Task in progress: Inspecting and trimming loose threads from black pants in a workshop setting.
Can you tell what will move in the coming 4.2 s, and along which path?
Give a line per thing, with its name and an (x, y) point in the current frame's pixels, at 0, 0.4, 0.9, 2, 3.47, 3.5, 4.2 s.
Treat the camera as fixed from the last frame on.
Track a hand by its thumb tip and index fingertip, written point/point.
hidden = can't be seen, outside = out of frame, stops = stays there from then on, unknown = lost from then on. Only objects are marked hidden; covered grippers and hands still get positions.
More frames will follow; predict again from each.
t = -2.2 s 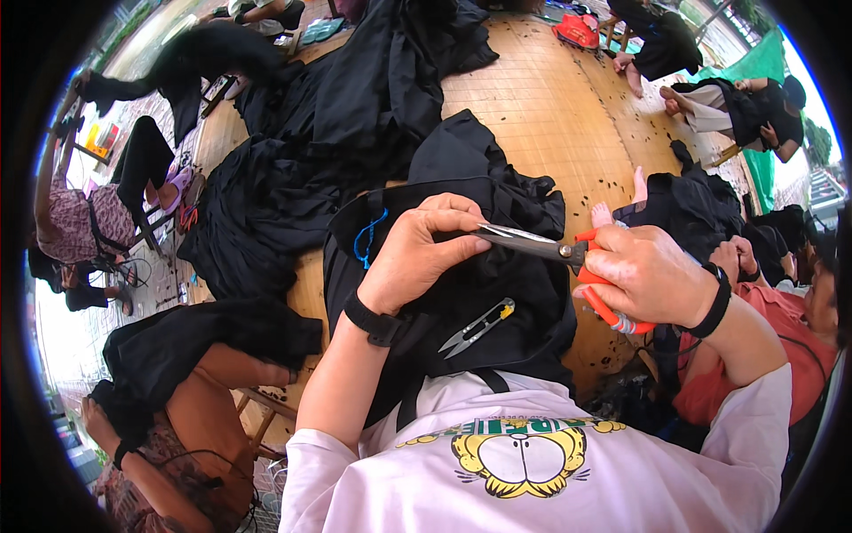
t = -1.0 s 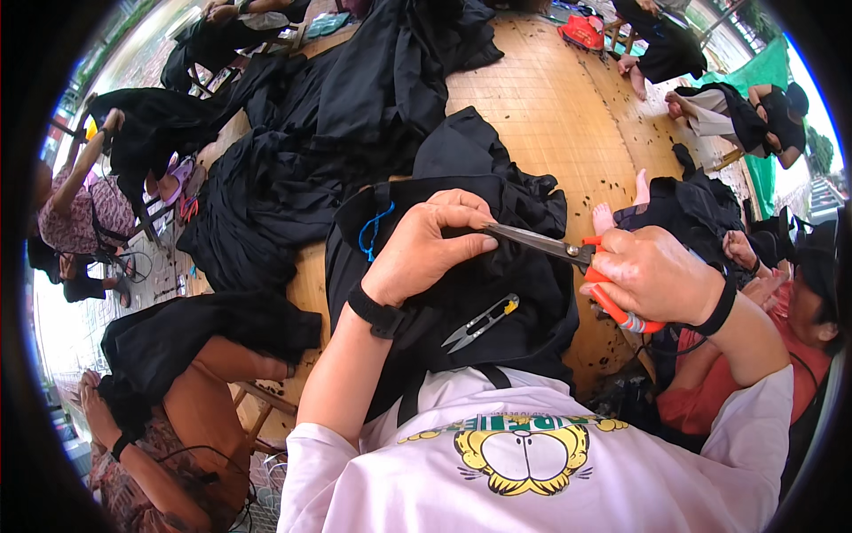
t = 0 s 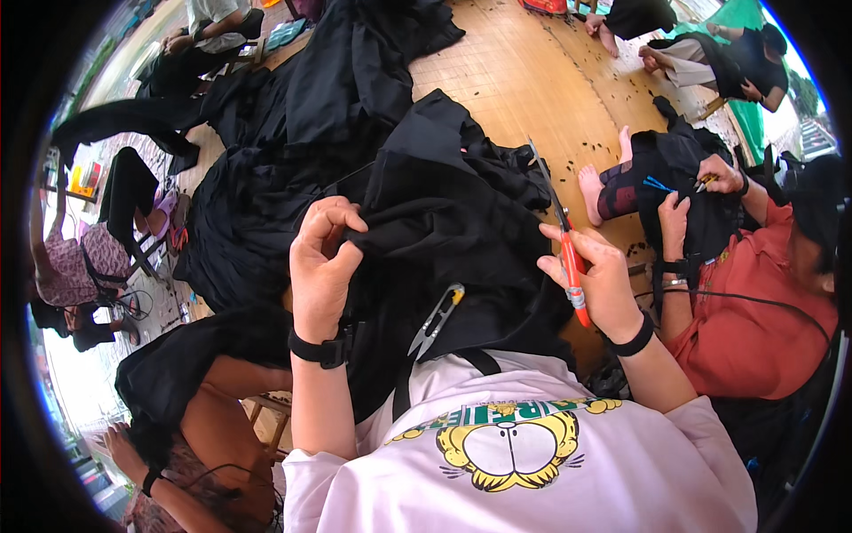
large orange-handled scissors: (563, 227) (567, 223) (567, 224) (603, 192) (568, 185) (571, 182) (620, 221)
left hand: (356, 247)/(361, 230) (342, 239)/(349, 219) (500, 327)/(502, 319) (479, 336)/(492, 348) (461, 294)/(478, 283) (462, 296)/(478, 282) (495, 303)/(492, 290)
right hand: (544, 263)/(547, 230) (557, 264)/(545, 216) (545, 296)/(537, 214) (571, 243)/(567, 197) (543, 243)/(539, 213) (545, 238)/(541, 209) (596, 265)/(583, 244)

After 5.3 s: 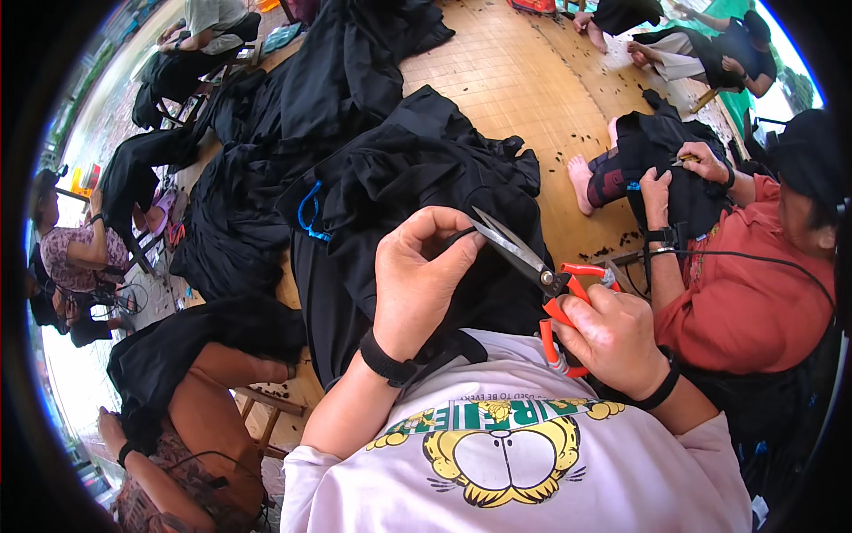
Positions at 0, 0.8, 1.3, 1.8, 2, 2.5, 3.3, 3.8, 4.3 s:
large orange-handled scissors: (551, 281) (504, 209) (548, 182) (505, 227) (492, 213) (477, 208) (525, 193) (458, 138) (492, 122)
black pants with blue tie: (433, 193) (420, 190) (437, 196) (427, 206) (421, 206) (407, 209) (401, 211) (384, 197) (408, 200)
left hand: (477, 238)/(473, 230) (443, 211)/(448, 210) (452, 263)/(442, 230) (413, 233)/(426, 228) (407, 234)/(431, 237) (392, 237)/(415, 232) (471, 286)/(489, 253) (342, 205)/(337, 189) (341, 194)/(348, 196)
right hand: (561, 331)/(567, 306) (506, 250)/(504, 235) (545, 228)/(541, 216) (500, 272)/(503, 258) (488, 250)/(495, 238) (472, 241)/(482, 233) (510, 237)/(512, 208) (462, 179)/(464, 151) (489, 138)/(494, 141)

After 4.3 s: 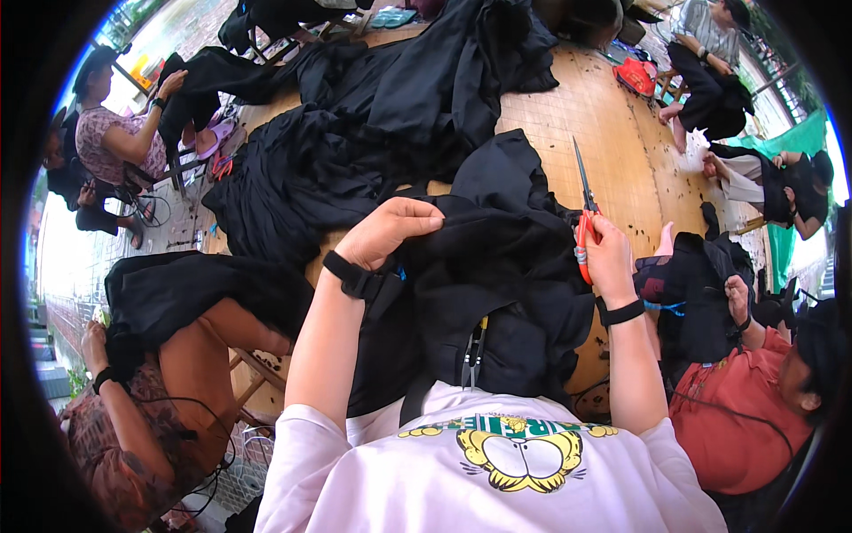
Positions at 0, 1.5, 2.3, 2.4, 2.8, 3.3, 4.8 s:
large orange-handled scissors: (588, 211) (481, 296) (324, 344) (333, 343) (341, 358) hidden (338, 393)
small thread snips: (475, 350) (475, 350) (476, 368) (488, 363) (547, 336) (585, 314) (346, 405)
black pants with blue tie: (493, 253) (454, 277) (454, 277) (454, 277) (454, 277) (517, 287) (325, 309)
left hand: (440, 226)/(445, 230) (393, 281)/(413, 254) (334, 342)/(327, 345) (344, 346)/(337, 349) (333, 340)/(331, 339) (448, 190)/(444, 178) (202, 288)/(199, 274)
right hand: (581, 225)/(583, 228) (503, 325)/(498, 320) (494, 360)/(478, 351) (499, 355)/(486, 347) (543, 341)/(533, 327) (570, 315)/(570, 315) (351, 407)/(324, 362)

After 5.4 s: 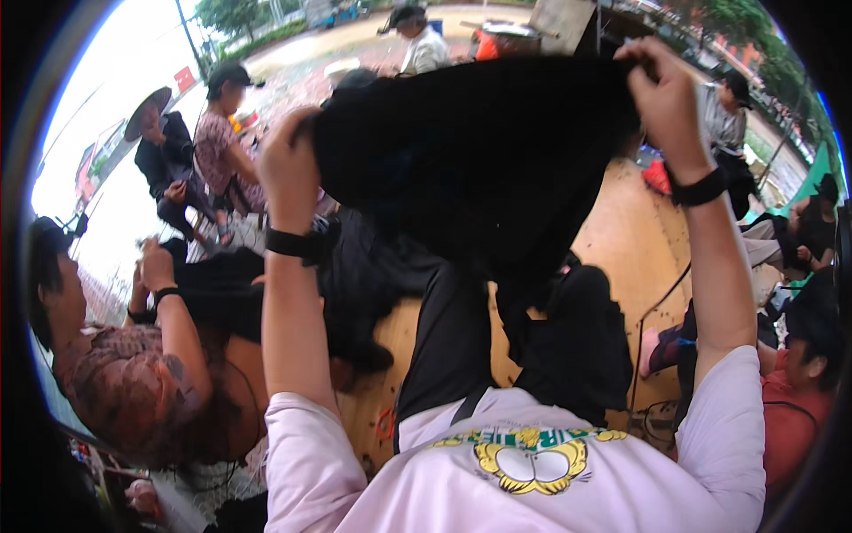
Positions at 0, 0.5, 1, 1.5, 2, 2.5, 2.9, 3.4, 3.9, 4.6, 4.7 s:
small thread snips: hidden hidden (607, 283) (585, 326) (621, 301) (610, 320) (608, 330) (608, 335) (611, 330) (579, 280) (577, 280)
black pants with blue tie: (473, 153) (515, 206) (523, 298) (528, 285) (519, 266) (528, 268) (541, 271) (553, 270) (553, 266) (541, 257) (535, 257)
left hand: (302, 127)/(308, 114) (210, 120)/(220, 80) (419, 295)/(412, 283) (450, 280)/(449, 261) (415, 244)/(420, 227) (496, 308)/(511, 294) (519, 302)/(525, 290) (517, 254)/(516, 254) (515, 269)/(522, 258) (527, 299)/(542, 285) (528, 304)/(543, 287)
right hand: (636, 68)/(628, 56) (759, 113)/(753, 92) (592, 280)/(596, 270) (568, 321)/(580, 324) (595, 304)/(601, 298) (588, 320)/(594, 319) (587, 332)/(594, 330) (588, 337)/(594, 335) (594, 326)/(600, 320) (572, 286)/(574, 267) (570, 286)/(570, 269)

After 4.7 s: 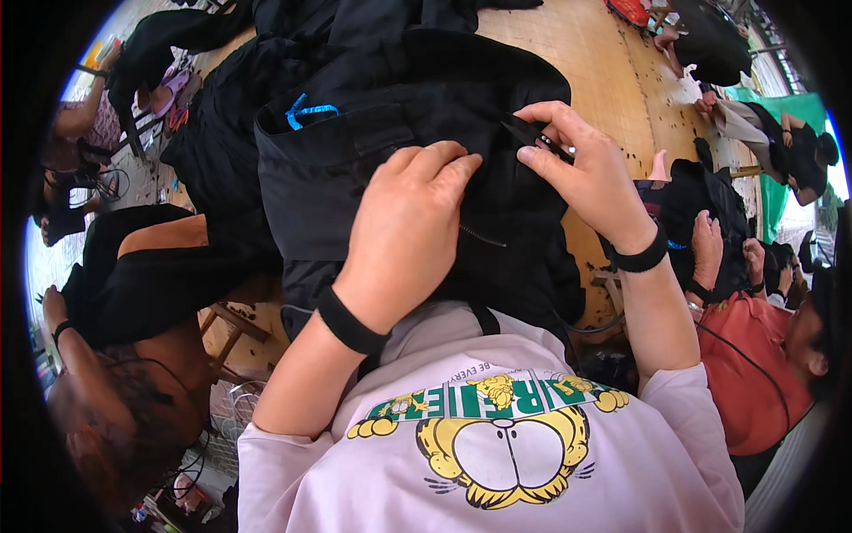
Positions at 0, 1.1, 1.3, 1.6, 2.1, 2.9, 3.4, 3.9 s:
small thread snips: (539, 140) (510, 137) (531, 124) (531, 130) (543, 131) (515, 172) (450, 208) (412, 204)
black pants with blue tie: (446, 137) (430, 143) (431, 142) (434, 152) (463, 177) (431, 185) (398, 198) (382, 213)
left hand: (448, 190)/(476, 156) (446, 198)/(485, 147) (450, 208)/(488, 164) (454, 229)/(488, 202) (461, 115)/(465, 107) (351, 170)/(349, 137) (318, 210)/(319, 200) (314, 210)/(315, 201)
right hand: (527, 152)/(526, 118) (516, 142)/(499, 121) (528, 134)/(515, 108) (530, 141)/(520, 110) (538, 146)/(529, 114) (501, 183)/(487, 142) (451, 225)/(443, 192) (414, 212)/(414, 201)

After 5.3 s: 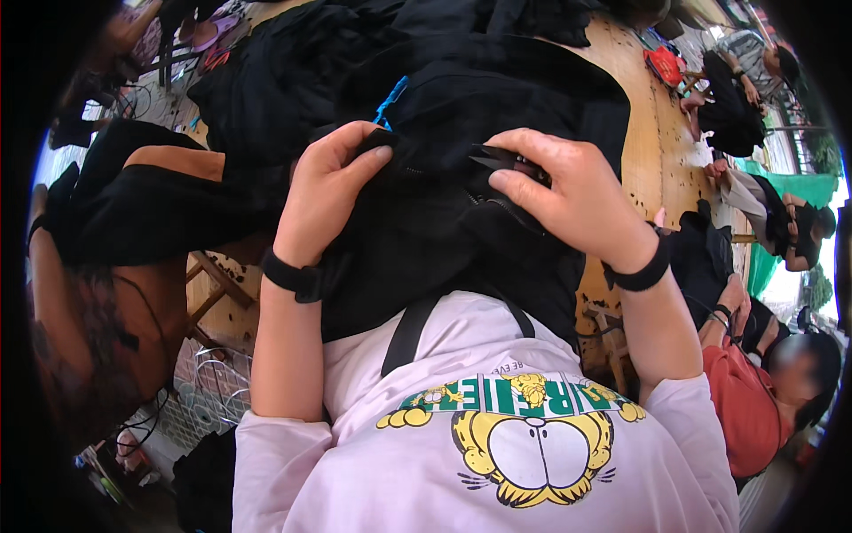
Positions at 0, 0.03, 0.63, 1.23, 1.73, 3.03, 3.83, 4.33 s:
small thread snips: (507, 161) (509, 159) (503, 177) (472, 176) (490, 257) hidden hidden hidden
black pants with blue tie: (453, 180) (453, 180) (455, 187) (456, 194) (460, 176) (490, 186) (451, 192) (462, 183)
right hand: (503, 187)/(500, 159) (505, 182)/(500, 155) (504, 188)/(498, 170) (479, 184)/(479, 175) (487, 273)/(479, 258) (562, 356)/(562, 357) (568, 343)/(561, 331) (567, 324)/(569, 322)

